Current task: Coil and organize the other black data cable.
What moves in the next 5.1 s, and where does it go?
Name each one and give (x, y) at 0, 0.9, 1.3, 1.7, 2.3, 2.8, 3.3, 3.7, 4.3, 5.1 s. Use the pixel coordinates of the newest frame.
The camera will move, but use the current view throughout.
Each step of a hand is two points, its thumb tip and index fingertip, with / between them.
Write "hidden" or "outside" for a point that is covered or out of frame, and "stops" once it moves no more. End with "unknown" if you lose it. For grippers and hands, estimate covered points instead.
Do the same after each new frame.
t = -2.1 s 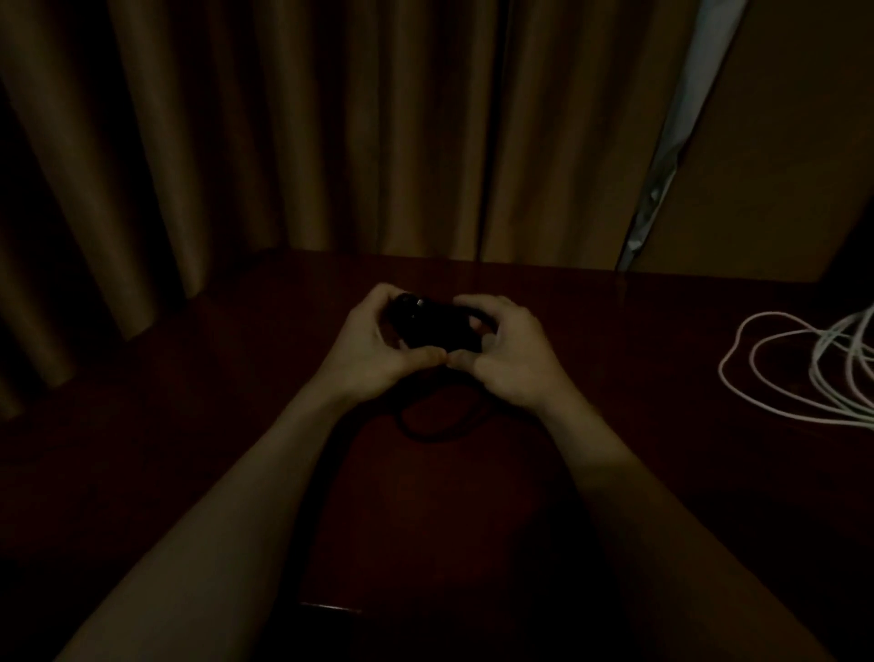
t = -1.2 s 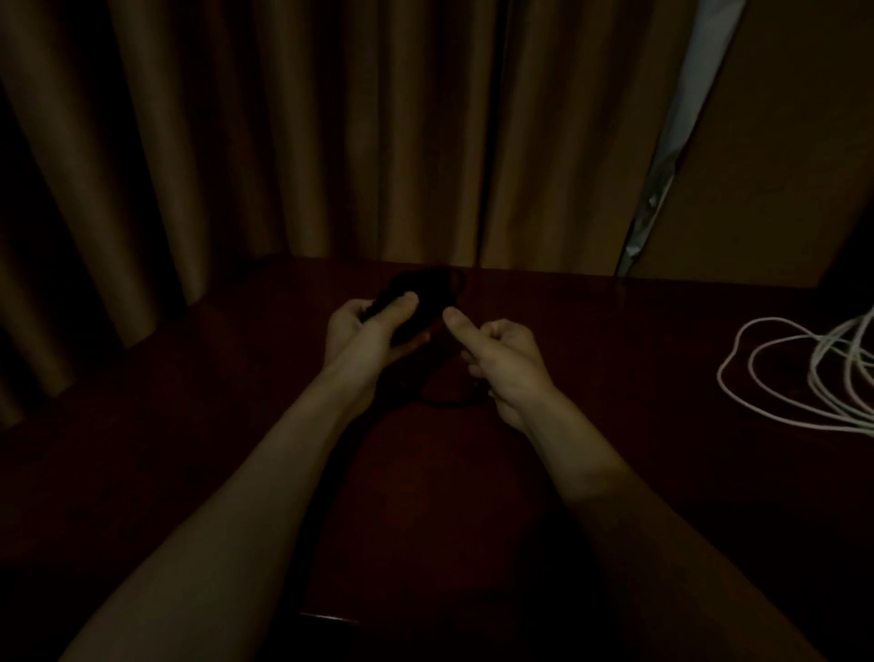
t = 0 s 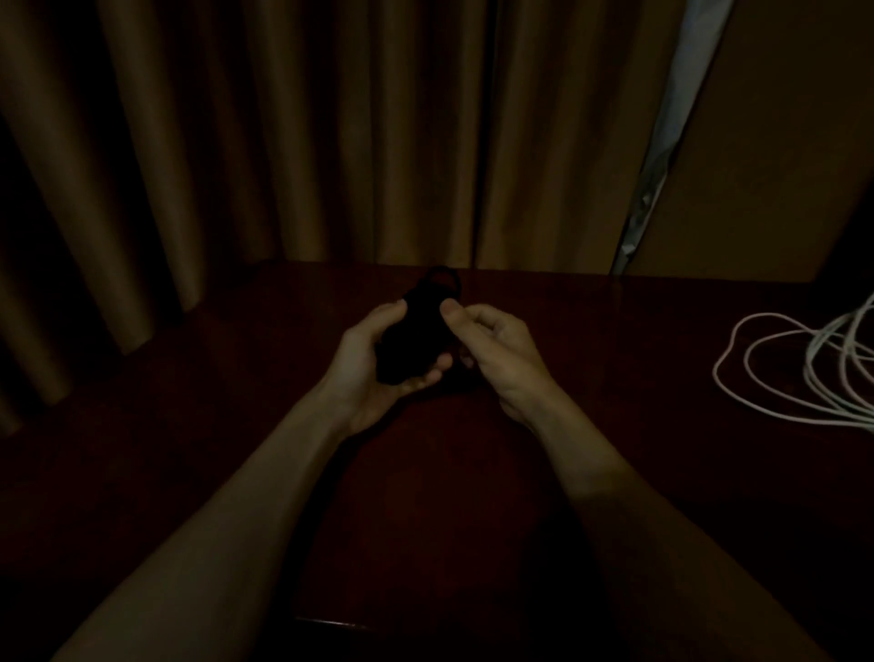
black data cable: (418, 330) (435, 344) (421, 331) (423, 327) (424, 332) (429, 332) (429, 339) (429, 350) (434, 358) (355, 457)
left hand: (409, 303)/(437, 313) (438, 319)/(449, 317) (444, 327)/(442, 313) (441, 325)/(438, 309) (433, 321)/(441, 319) (437, 325)/(440, 288) (458, 351)/(451, 306) (465, 377)/(447, 322) (465, 381)/(448, 334) (363, 506)/(339, 411)
right hand: (443, 299)/(441, 331) (438, 304)/(439, 306) (453, 334)/(454, 311) (454, 329)/(446, 300) (455, 330)/(445, 301) (459, 330)/(447, 306) (460, 321)/(445, 295) (453, 317)/(446, 306) (458, 323)/(447, 315) (397, 457)/(419, 389)

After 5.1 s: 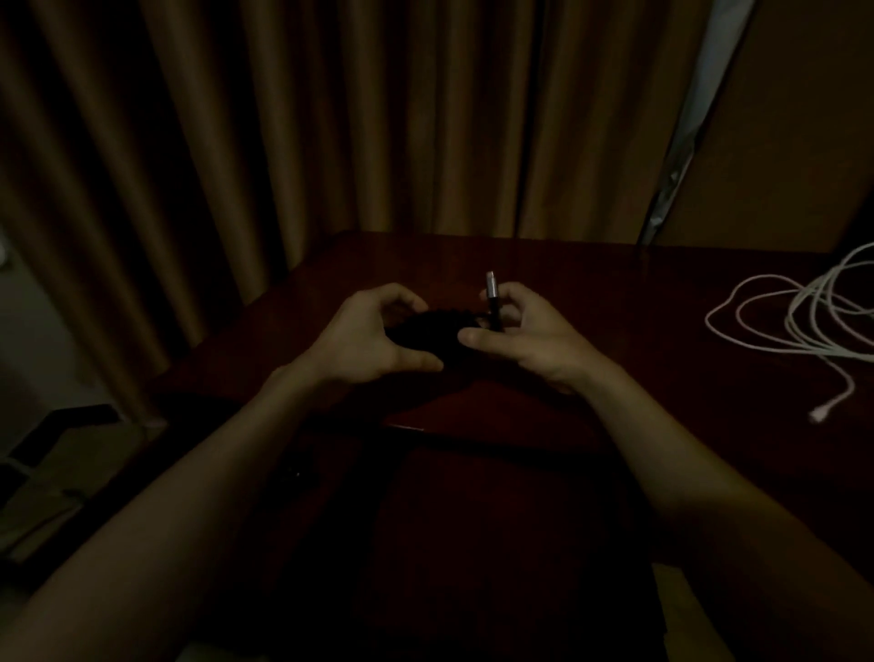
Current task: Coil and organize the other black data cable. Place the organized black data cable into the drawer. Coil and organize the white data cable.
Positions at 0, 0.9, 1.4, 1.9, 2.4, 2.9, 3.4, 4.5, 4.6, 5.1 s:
black data cable: (437, 333) (408, 529) (409, 537) hidden hidden hidden hidden hidden hidden hidden
white data cable: (806, 321) (806, 321) (806, 321) (806, 321) (829, 321) (809, 330) (646, 341) (583, 325) (580, 325) (616, 320)
left hand: (439, 366)/(424, 313) (395, 547)/(398, 480) (405, 502)/(404, 421) (688, 409)/(672, 335) (814, 416)/(785, 399) (573, 320)/(579, 315) (459, 272)/(472, 286) (418, 259)/(427, 271) (409, 264)/(416, 272) (394, 266)/(405, 275)
right hand: (461, 337)/(474, 303) (429, 552)/(425, 494) (437, 494)/(442, 416) (717, 390)/(742, 334) (826, 406)/(806, 403) (629, 330)/(620, 325) (501, 293)/(496, 301) (451, 309)/(436, 301) (456, 313)/(433, 292) (508, 314)/(510, 314)

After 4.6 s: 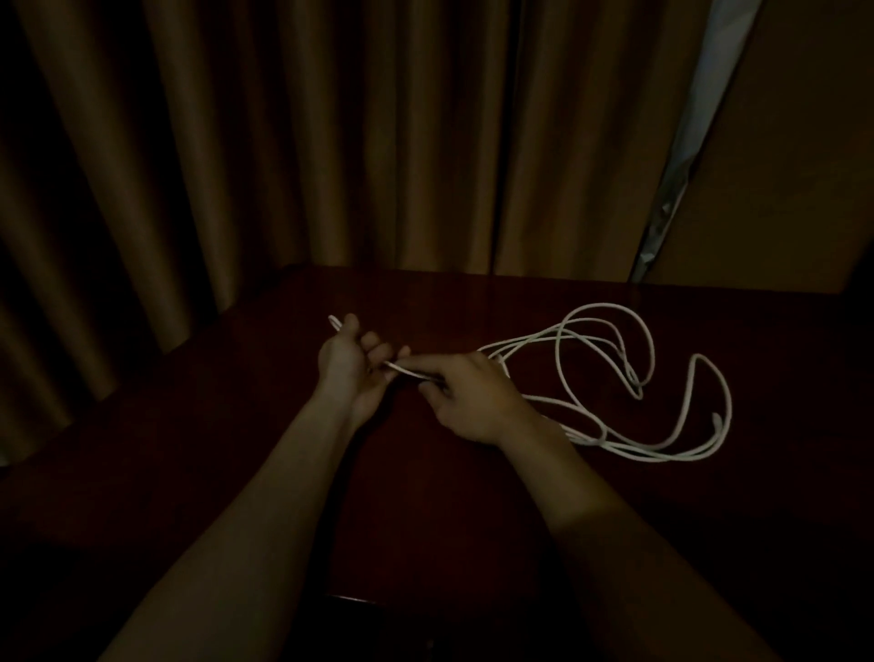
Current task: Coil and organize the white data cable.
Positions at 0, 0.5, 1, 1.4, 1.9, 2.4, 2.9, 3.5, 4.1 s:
white data cable: (571, 379) (612, 374) (604, 374) (604, 371) (603, 374) (601, 377) (602, 370) (605, 368) (604, 377)
left hand: (358, 318)/(366, 330) (339, 320)/(352, 333) (417, 338)/(425, 352) (421, 337)/(428, 368) (405, 309)/(427, 354) (374, 305)/(403, 355) (345, 302)/(372, 338) (419, 323)/(429, 375) (416, 325)/(430, 340)
right hand: (418, 383)/(389, 356) (485, 380)/(489, 380) (451, 333)/(445, 339) (450, 313)/(447, 311) (423, 338)/(409, 352) (410, 377)/(406, 351) (420, 401)/(415, 405) (418, 379)/(462, 363) (454, 338)/(438, 350)

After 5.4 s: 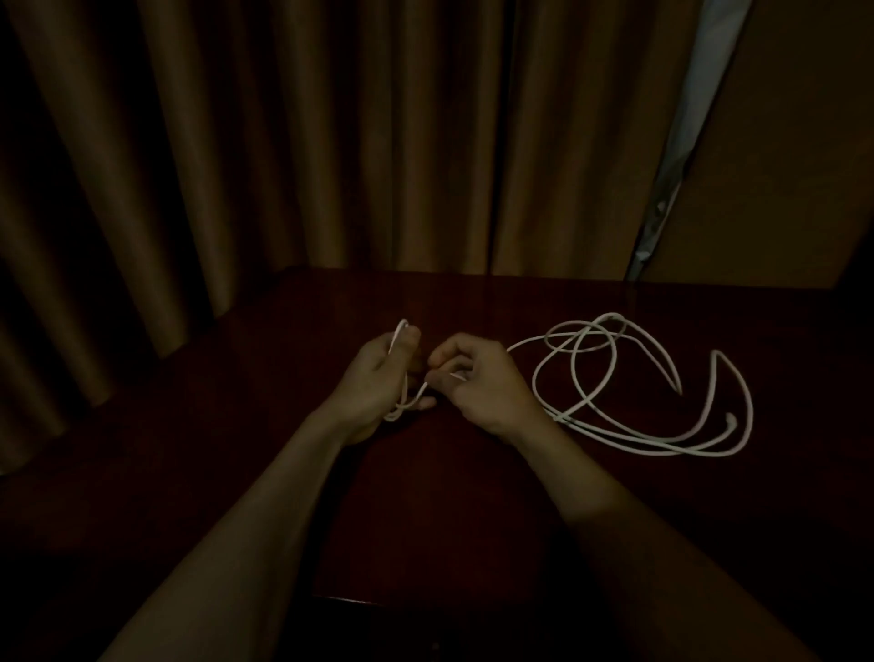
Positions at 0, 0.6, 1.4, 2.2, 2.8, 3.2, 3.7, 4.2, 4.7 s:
white data cable: (594, 382) (582, 376) (568, 381) (569, 381) (574, 379) (563, 381) (554, 381) (546, 387) (545, 386)
left hand: (417, 325)/(425, 362) (406, 326)/(408, 342) (379, 313)/(387, 330) (429, 341)/(419, 359) (422, 378)/(419, 373) (426, 365)/(428, 378) (393, 328)/(384, 342) (404, 322)/(402, 341) (341, 304)/(348, 318)
right hand: (429, 375)/(432, 367) (468, 371)/(459, 382) (416, 374)/(413, 383) (433, 380)/(426, 376) (466, 357)/(461, 342) (455, 331)/(456, 335) (455, 345)/(445, 354) (407, 370)/(402, 383) (422, 370)/(412, 369)

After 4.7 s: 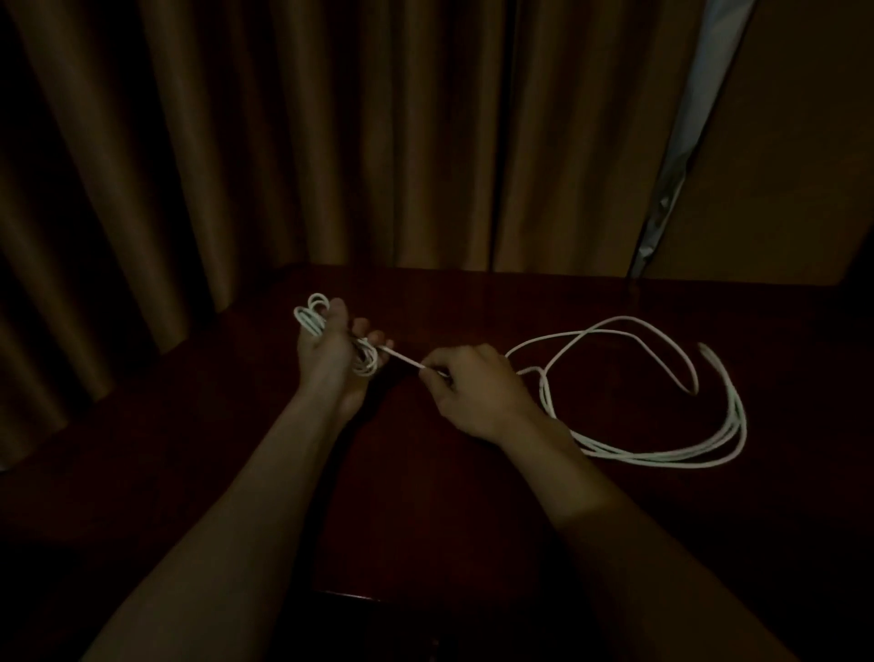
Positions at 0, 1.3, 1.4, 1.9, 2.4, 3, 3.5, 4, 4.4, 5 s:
white data cable: (546, 382) (452, 375) (454, 378) (431, 355) (412, 339) (419, 345) (433, 351) stops
left hand: (341, 300)/(348, 314) (459, 395)/(456, 386) (461, 405)/(457, 393) (451, 376)/(447, 374) (434, 336)/(415, 337) (425, 377)/(428, 351) (444, 361)/(435, 347) (432, 350)/(429, 320) (437, 352)/(423, 349) (433, 369)/(422, 356)
right hand: (422, 366)/(412, 365) (442, 353)/(435, 344) (443, 355)/(434, 349) (450, 352)/(437, 355) (402, 356)/(419, 401) (423, 339)/(427, 373) (447, 343)/(439, 369) (427, 334)/(435, 374) (426, 343)/(426, 372) (414, 359)/(429, 364)

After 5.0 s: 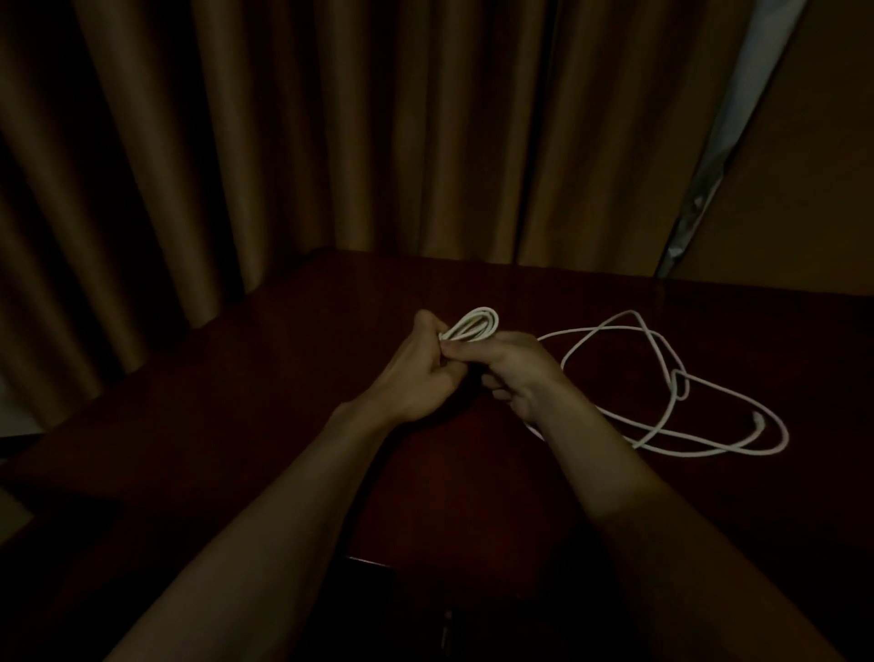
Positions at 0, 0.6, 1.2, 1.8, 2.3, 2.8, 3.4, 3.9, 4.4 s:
left hand: (457, 355)/(447, 341) (447, 349)/(435, 339) (461, 341)/(475, 321) (470, 352)/(459, 328) (448, 340)/(450, 342) (461, 343)/(466, 336) (452, 345)/(447, 333) (466, 357)/(444, 336) (457, 338)/(467, 345)
right hand: (439, 343)/(454, 350) (436, 331)/(446, 362) (465, 335)/(463, 357) (456, 333)/(451, 356) (443, 327)/(457, 375) (446, 329)/(449, 364) (459, 341)/(451, 362) (451, 332)/(453, 363) (459, 325)/(458, 353)

